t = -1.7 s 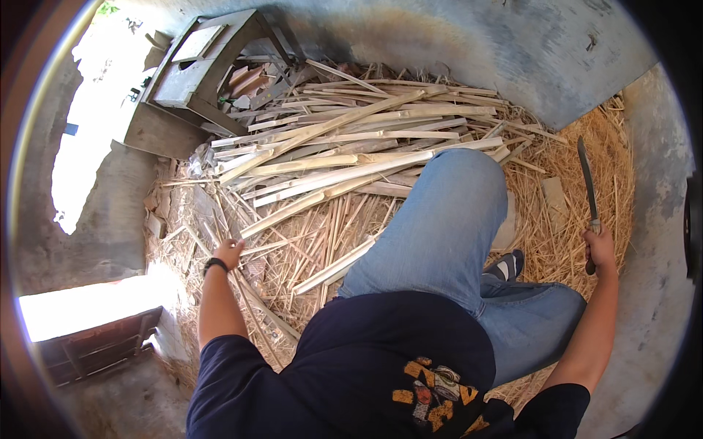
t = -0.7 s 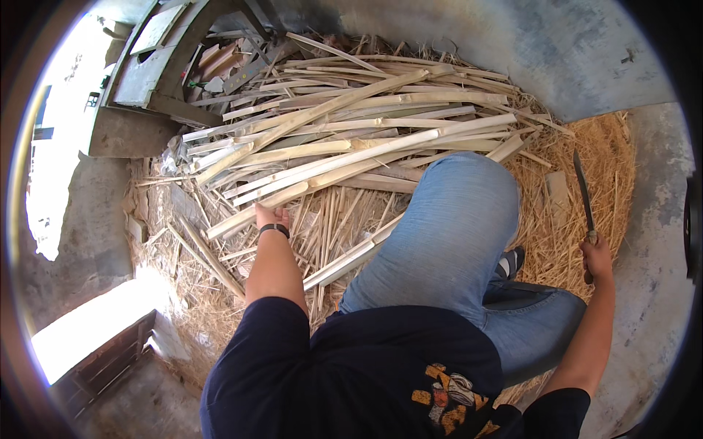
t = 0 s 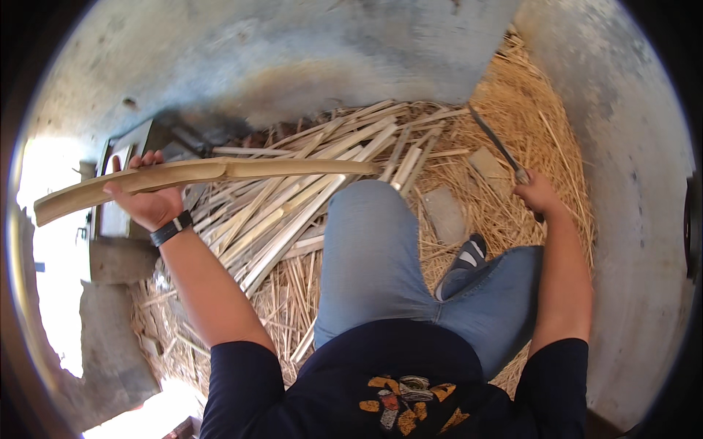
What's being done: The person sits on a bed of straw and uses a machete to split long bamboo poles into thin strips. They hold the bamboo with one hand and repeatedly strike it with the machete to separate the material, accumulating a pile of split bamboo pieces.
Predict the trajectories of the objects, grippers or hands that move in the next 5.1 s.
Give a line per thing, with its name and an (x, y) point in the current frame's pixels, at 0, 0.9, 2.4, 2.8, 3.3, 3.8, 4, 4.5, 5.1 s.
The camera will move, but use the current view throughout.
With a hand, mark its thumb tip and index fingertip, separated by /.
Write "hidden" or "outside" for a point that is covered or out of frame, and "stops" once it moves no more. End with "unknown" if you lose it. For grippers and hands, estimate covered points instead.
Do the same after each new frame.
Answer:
machete: (507, 157) (534, 153) (535, 118) (526, 115) (516, 114) (520, 114) (520, 115) (538, 115) (519, 119)
long tan bamboo strip: (220, 169) (452, 46) (445, 38) stops
left hand: (103, 188)/(120, 155) outside unknown
right hand: (517, 189)/(519, 182) (534, 189)/(535, 179) (510, 174)/(510, 163) (504, 176)/(505, 163) (496, 177)/(497, 165) (499, 177)/(499, 168) (501, 177)/(501, 168) (514, 178)/(514, 163) (490, 180)/(496, 172)

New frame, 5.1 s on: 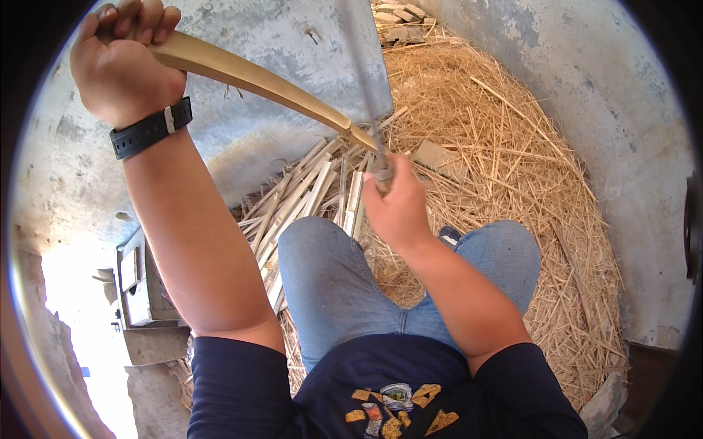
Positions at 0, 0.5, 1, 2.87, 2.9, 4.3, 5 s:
machete: (370, 110) (345, 116) (344, 136) (356, 98) (365, 152) (344, 133) (342, 131)
long tan bamboo strip: (275, 88) (263, 93) (264, 100) (255, 103) (257, 100) (268, 93) (264, 91)
left hand: (100, 24)/(112, 26) (101, 31)/(116, 31) (99, 48)/(110, 52) (104, 47)/(114, 52) (106, 42)/(116, 48) (113, 32)/(124, 40) (115, 34)/(127, 36)
right hand: (367, 182)/(376, 170) (357, 188)/(369, 174) (356, 195)/(368, 184) (358, 181)/(371, 167) (358, 182)/(371, 171) (364, 187)/(380, 179) (366, 184)/(379, 178)

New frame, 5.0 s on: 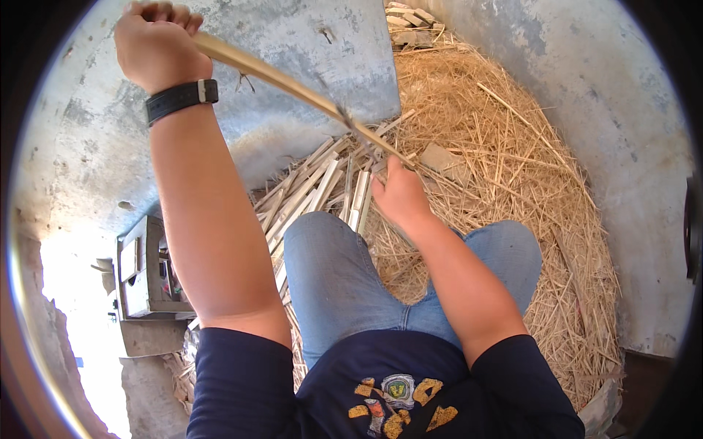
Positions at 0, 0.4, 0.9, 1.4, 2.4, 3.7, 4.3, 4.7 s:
machete: (354, 130) (364, 110) (362, 135) (386, 150) (329, 119) (343, 141) (358, 156) (376, 158)
long tan bamboo strip: (286, 83) (281, 90) (284, 92) (286, 89) (297, 81) (282, 109) (289, 107) (284, 111)
left hand: (141, 13)/(154, 16) (136, 26)/(145, 31) (135, 26)/(144, 32) (137, 21)/(146, 26) (145, 10)/(159, 6) (119, 62)/(126, 68) (117, 58)/(127, 62) (114, 64)/(120, 69)
right hand: (375, 182)/(388, 177) (369, 171)/(378, 162) (366, 182)/(369, 183) (386, 186)/(396, 181) (342, 181)/(353, 172) (354, 193)/(364, 182) (355, 191)/(363, 182) (373, 198)/(382, 193)

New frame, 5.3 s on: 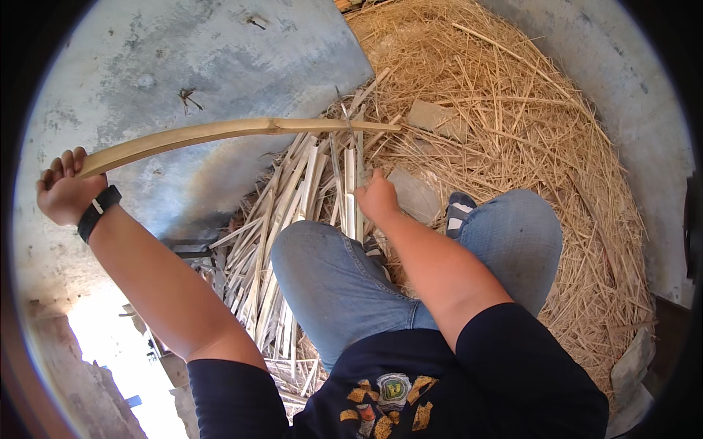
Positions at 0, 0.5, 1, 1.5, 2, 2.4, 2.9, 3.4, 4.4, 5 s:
machete: (351, 137) (264, 146) (266, 146) (333, 153) (361, 162) (365, 162) (344, 158) (333, 148) (395, 174) (395, 163)
left hand: (48, 176)/(53, 179) (46, 178)/(51, 181) (52, 185)/(57, 185) (55, 188)/(61, 187) (55, 189)/(61, 190) (48, 187)/(52, 187) (48, 183)/(52, 185) (45, 186)/(50, 189) (51, 179)/(55, 181) (46, 171)/(49, 173)
right hand: (360, 188)/(369, 176) (314, 190)/(319, 174) (303, 195)/(309, 180) (334, 191)/(344, 178) (366, 188)/(375, 178) (365, 195)/(373, 185) (355, 193)/(364, 180) (350, 191)/(359, 180) (379, 198)/(389, 192) (373, 190)/(386, 193)

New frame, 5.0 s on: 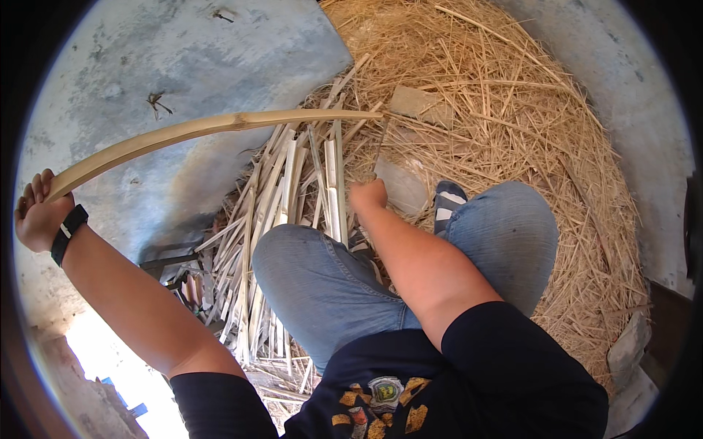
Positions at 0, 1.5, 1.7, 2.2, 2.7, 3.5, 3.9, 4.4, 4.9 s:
machete: (379, 154) (323, 111) (289, 115) (349, 85) (341, 24) (282, 107) (317, 118) (340, 132) (322, 121)
long tan bamboo strip: (198, 127) (188, 139) (188, 148) (176, 130) (156, 99) (166, 146) (179, 150) (187, 157) (186, 151)
right hand: (356, 184)/(370, 185) (322, 162)/(327, 150) (303, 175)/(309, 161) (337, 133)/(344, 129) (342, 120)/(346, 110) (316, 177)/(318, 150) (331, 179)/(335, 161) (343, 178)/(351, 163) (325, 173)/(334, 161)

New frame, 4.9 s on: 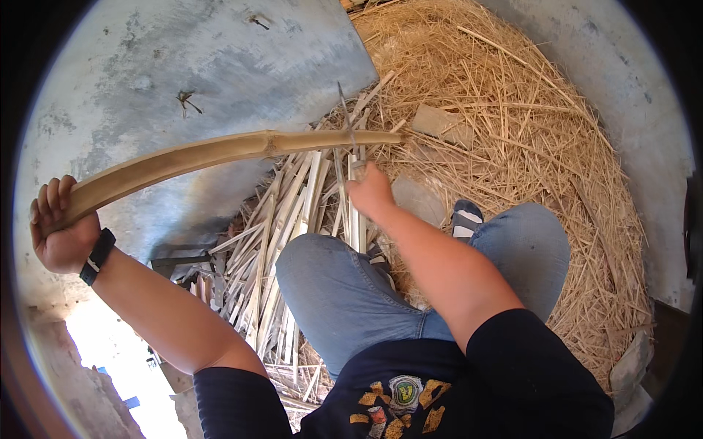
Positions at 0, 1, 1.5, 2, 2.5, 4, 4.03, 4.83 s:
machete: (351, 134) (336, 148) (364, 144) (341, 145) (358, 155) (256, 141) (271, 139) (237, 150)
left hand: (37, 224)/(42, 224) (43, 219)/(48, 217) (38, 220)/(44, 218) (37, 205)/(41, 203) (34, 203)/(39, 201) (38, 201)/(43, 200) stops
right hand: (352, 185)/(360, 174) (342, 190)/(350, 175) (366, 188)/(374, 176) (348, 187)/(357, 174) (356, 190)/(365, 179) (303, 199)/(304, 178) (309, 197)/(311, 177) (300, 205)/(304, 185)

